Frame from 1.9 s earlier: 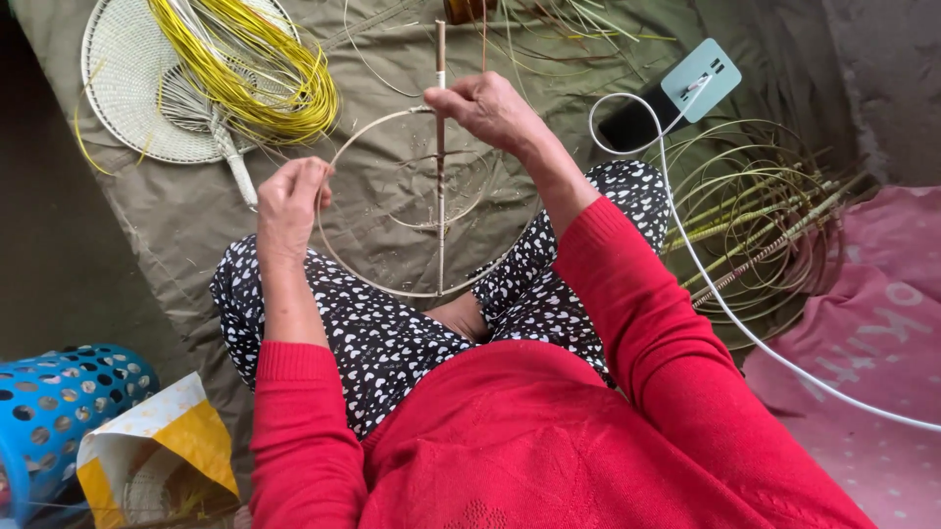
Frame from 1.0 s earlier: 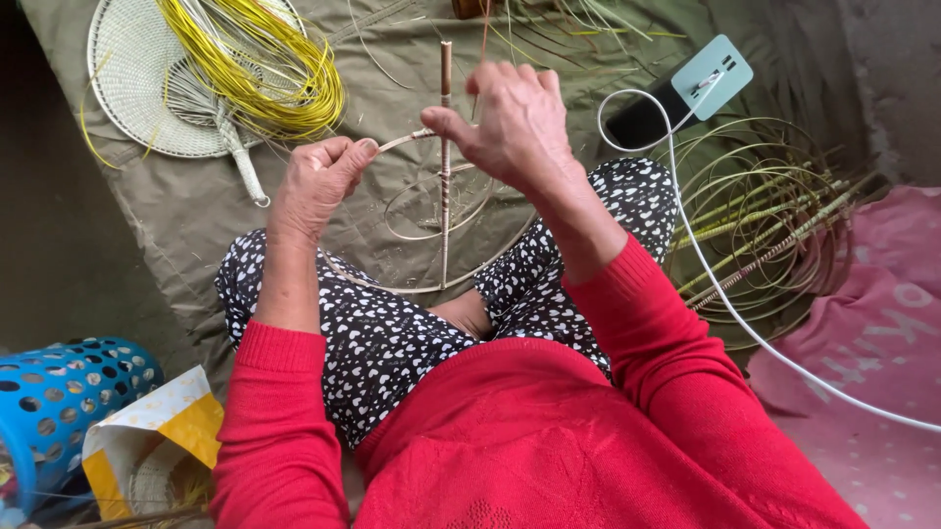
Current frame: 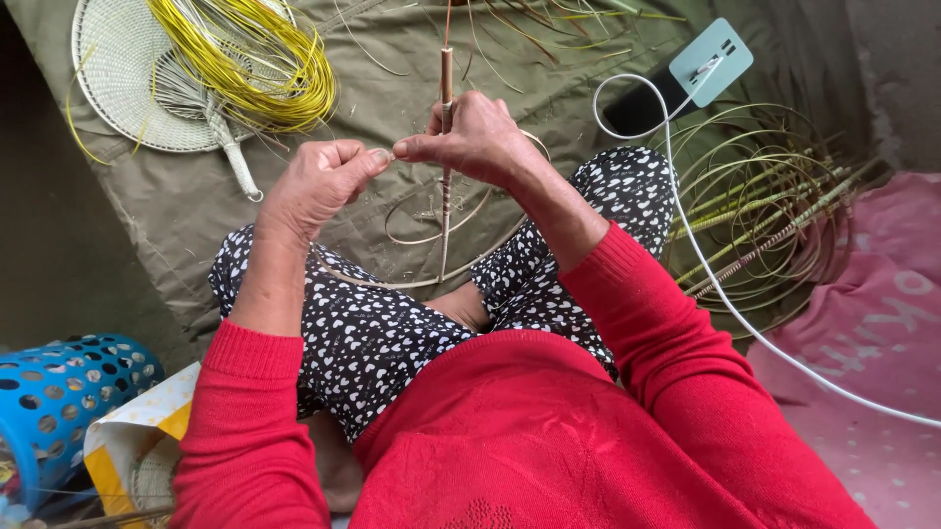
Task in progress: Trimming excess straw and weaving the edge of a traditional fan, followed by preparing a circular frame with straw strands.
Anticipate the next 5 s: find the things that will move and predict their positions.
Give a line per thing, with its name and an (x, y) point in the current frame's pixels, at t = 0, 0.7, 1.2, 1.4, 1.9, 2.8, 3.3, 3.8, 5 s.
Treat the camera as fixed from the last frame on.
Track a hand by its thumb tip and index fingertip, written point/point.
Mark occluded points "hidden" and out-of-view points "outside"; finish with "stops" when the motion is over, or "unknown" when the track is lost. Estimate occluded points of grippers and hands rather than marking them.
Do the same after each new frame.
circular fan frame with stick handle: (445, 204) (447, 204) (446, 198) (445, 200) (440, 194) (411, 176) (409, 190) (416, 193) (418, 194)
left hand: (383, 161)/(370, 181) (385, 162)/(382, 182) (353, 164)/(337, 199) (355, 166)/(339, 198) (322, 168)/(322, 204) (306, 174)/(292, 158) (382, 149)/(373, 135) (394, 149)/(392, 142) (371, 141)/(362, 107)
right hand: (401, 156)/(435, 158) (403, 158)/(432, 155) (396, 147)/(428, 142) (394, 149)/(424, 141) (412, 119)/(432, 131) (509, 118)/(501, 125) (502, 130)/(498, 130) (420, 148)/(411, 140) (430, 109)/(426, 94)

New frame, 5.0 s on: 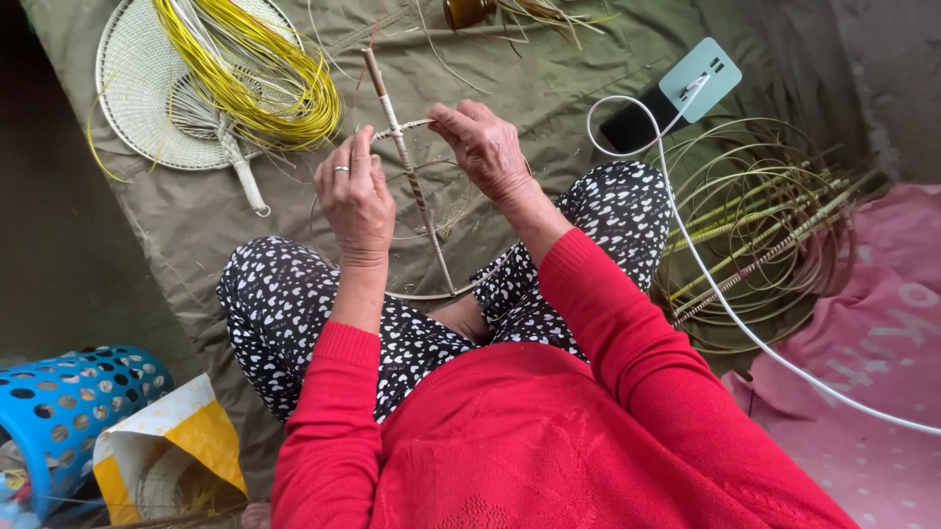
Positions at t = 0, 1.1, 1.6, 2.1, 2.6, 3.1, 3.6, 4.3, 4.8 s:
circular fan frame with stick handle: (421, 206) (428, 207) (420, 207) (423, 198) (428, 201) (427, 177) (419, 165) (331, 172) (428, 181)
left hand: (375, 155)/(367, 123) (374, 154)/(382, 130) (326, 172)/(330, 147) (302, 191)/(319, 203) (304, 181)/(316, 226) (301, 190)/(324, 188) (320, 208)/(321, 184) (260, 210)/(259, 189) (260, 150)/(240, 149)
right hand: (433, 124)/(429, 110) (432, 123)/(430, 113) (499, 119)/(491, 140) (514, 124)/(511, 147) (515, 123)/(513, 149) (530, 119)/(522, 142) (512, 132)/(521, 119) (479, 171)/(472, 179) (514, 176)/(515, 163)

